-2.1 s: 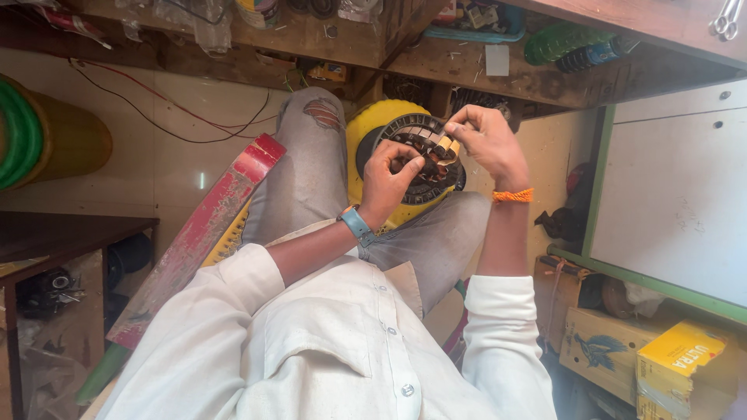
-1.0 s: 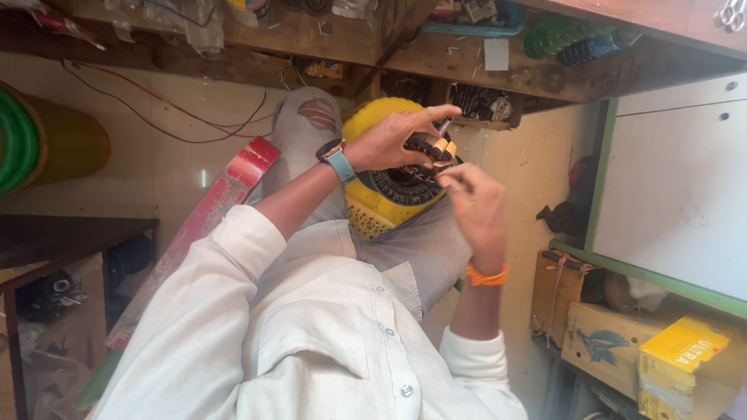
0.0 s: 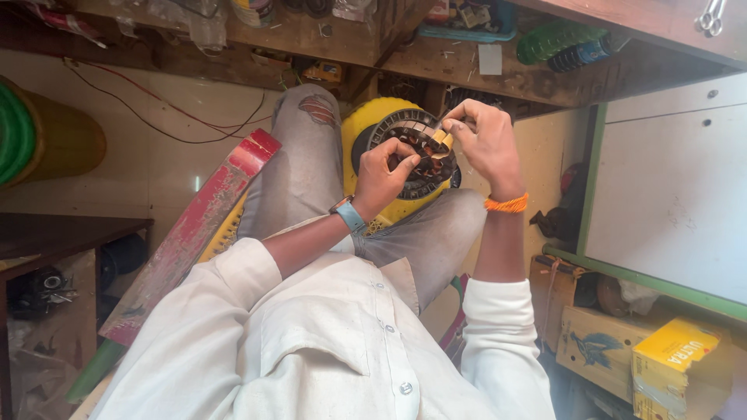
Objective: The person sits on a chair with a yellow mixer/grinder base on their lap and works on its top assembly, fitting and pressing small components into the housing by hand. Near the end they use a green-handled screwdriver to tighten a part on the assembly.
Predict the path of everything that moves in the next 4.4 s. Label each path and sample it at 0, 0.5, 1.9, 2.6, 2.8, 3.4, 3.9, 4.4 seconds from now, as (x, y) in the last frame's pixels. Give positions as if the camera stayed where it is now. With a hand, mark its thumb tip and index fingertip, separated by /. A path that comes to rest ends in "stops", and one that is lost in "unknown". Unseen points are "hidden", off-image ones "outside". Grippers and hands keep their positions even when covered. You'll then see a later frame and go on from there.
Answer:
left hand: (415, 157)/(411, 159) (418, 159)/(412, 149) (422, 190)/(426, 181) (420, 156)/(410, 155) (418, 156)/(416, 137) (424, 161)/(457, 99) (410, 190)/(416, 185) (422, 154)/(414, 157)
right hand: (449, 123)/(448, 121) (449, 143)/(447, 138) (422, 199)/(425, 194) (437, 128)/(436, 127) (452, 146)/(453, 147) (443, 175)/(445, 172) (405, 207)/(407, 201) (450, 119)/(451, 120)

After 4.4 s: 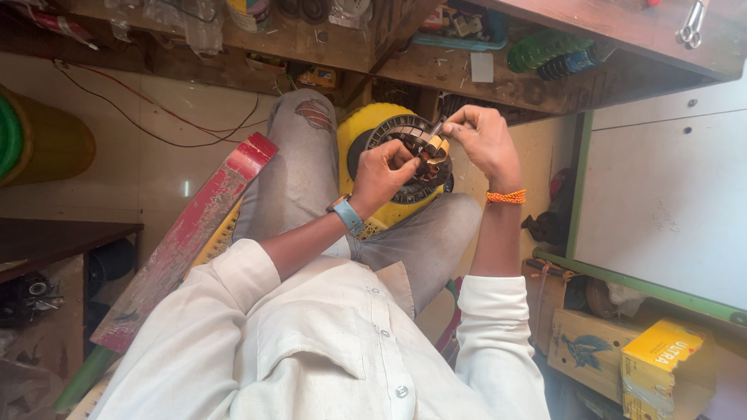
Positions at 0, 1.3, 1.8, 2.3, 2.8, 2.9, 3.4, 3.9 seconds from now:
left hand: (417, 159)/(410, 162) (413, 176)/(438, 153) (417, 167)/(410, 165) (414, 164)/(407, 166) (415, 164)/(404, 166) (412, 164)/(402, 162) (419, 170)/(453, 126) (422, 172)/(446, 142)
right hand: (444, 125)/(445, 126) (395, 202)/(398, 196) (450, 155)/(450, 155) (435, 135)/(433, 139) (436, 146)/(433, 144) (442, 148)/(438, 146) (464, 168)/(463, 168) (402, 199)/(406, 197)

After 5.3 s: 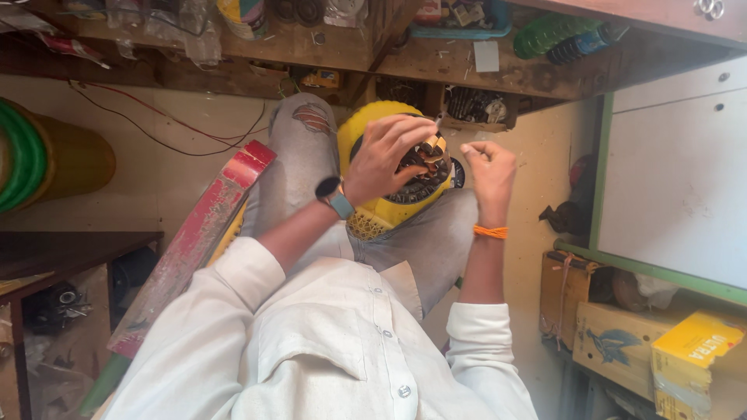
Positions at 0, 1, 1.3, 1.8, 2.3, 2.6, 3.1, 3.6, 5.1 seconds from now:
left hand: (423, 169)/(430, 128) (416, 186)/(429, 172) (422, 171)/(414, 169) (417, 157)/(406, 162) (421, 168)/(448, 105) (425, 169)/(445, 104) (410, 194)/(416, 184) (415, 161)/(407, 163) (409, 189)/(426, 175)
right hand: (465, 146)/(466, 146) (410, 210)/(416, 202) (445, 156)/(448, 154) (437, 133)/(435, 134) (478, 161)/(476, 164) (453, 179)/(451, 176) (404, 215)/(407, 203) (449, 121)/(451, 119) (410, 209)/(408, 203)

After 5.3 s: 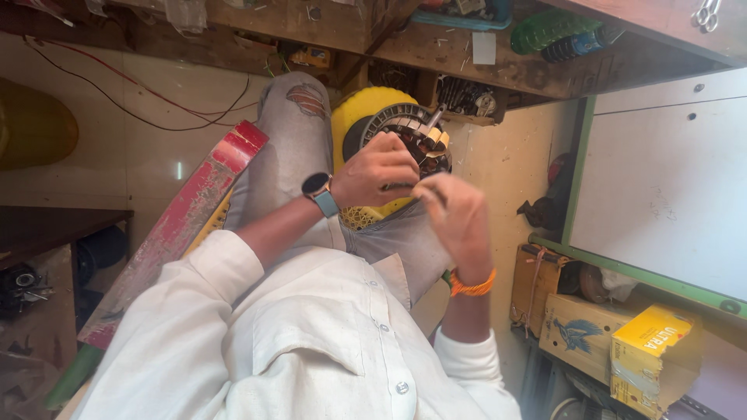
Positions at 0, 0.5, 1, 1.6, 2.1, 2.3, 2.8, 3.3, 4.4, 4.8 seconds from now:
left hand: (415, 194)/(415, 183) (417, 151)/(407, 154) (418, 157)/(450, 95) (416, 158)/(445, 121) (415, 159)/(409, 158) (413, 152)/(405, 155) (417, 162)/(437, 114) (420, 161)/(443, 91) (419, 153)/(411, 155) (419, 157)/(409, 160)
right hand: (421, 190)/(422, 187) (434, 119)/(434, 119) (465, 153)/(463, 155) (402, 188)/(404, 184) (450, 157)/(449, 150) (448, 116)/(447, 113) (450, 146)/(449, 146) (440, 168)/(441, 164) (441, 110)/(444, 112) (445, 119)/(444, 118)

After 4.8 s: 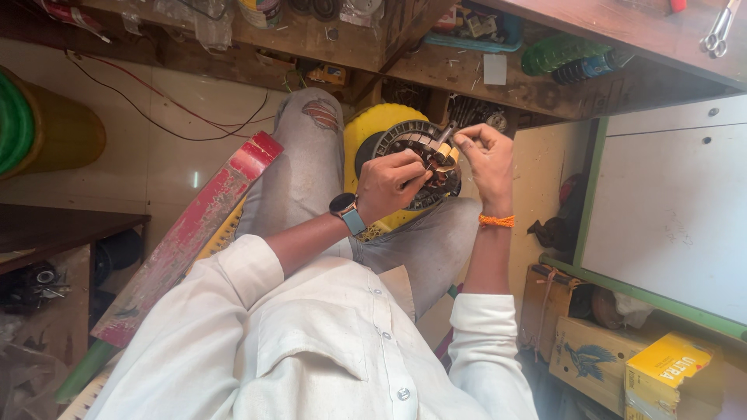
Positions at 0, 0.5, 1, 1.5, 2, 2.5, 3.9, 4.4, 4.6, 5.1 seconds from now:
left hand: (428, 172)/(419, 174) (426, 183)/(460, 124) (435, 177)/(456, 147) (419, 200)/(430, 191) (426, 165)/(420, 166) (433, 177)/(451, 142) (429, 169)/(427, 174) (432, 176)/(425, 161) (439, 182)/(457, 132) (436, 179)/(465, 116)
right hand: (455, 136)/(455, 135) (470, 149)/(474, 147) (450, 191)/(452, 186) (415, 218)/(419, 211) (461, 128)/(463, 125) (463, 160)/(463, 159) (468, 139)/(469, 136) (461, 145)/(467, 141) (479, 158)/(483, 157) (458, 196)/(460, 191)

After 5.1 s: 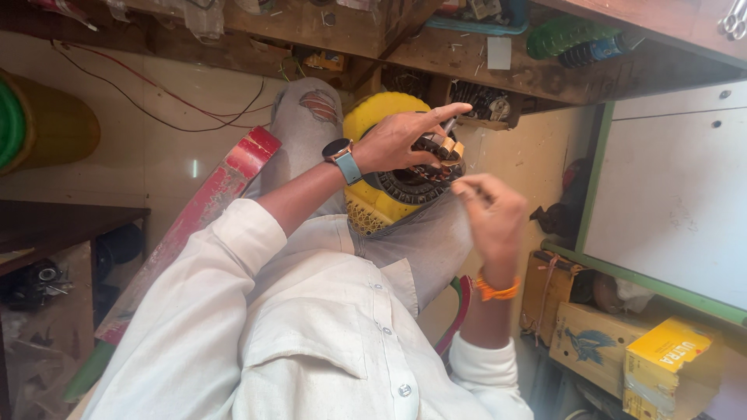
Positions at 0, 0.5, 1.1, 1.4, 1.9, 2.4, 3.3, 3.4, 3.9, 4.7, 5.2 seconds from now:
motor stator with metal shaft: (435, 150) (437, 148) (413, 156) (405, 165) (405, 171) (413, 171) stops
yellow folded insulation strip: (453, 147) (453, 147) (453, 147) (453, 147) (428, 166) (434, 164) (398, 151) (390, 151) (422, 163) (410, 157) (402, 158)
green-handled screwdriver: hidden hidden hidden hidden hidden hidden hidden hidden outside (624, 6) (520, 240)
left hand: (437, 168)/(466, 103) (435, 164)/(463, 126) (401, 155)/(412, 134) (391, 169)/(398, 145) (389, 187)/(417, 150) (392, 187)/(420, 146) (392, 133)/(403, 126) (380, 121)/(393, 124) (342, 132)/(349, 142) (418, 159)/(423, 140) (400, 147)/(420, 127)
right hand: (459, 186)/(461, 181) (406, 198)/(407, 193) (407, 227)/(414, 219) (412, 231)/(414, 227) (405, 235)/(404, 231) (432, 228)/(428, 226) (438, 240)/(431, 238) (437, 239)/(429, 237) (448, 226)/(436, 222) (620, 0)/outside (509, 238)/(505, 222)

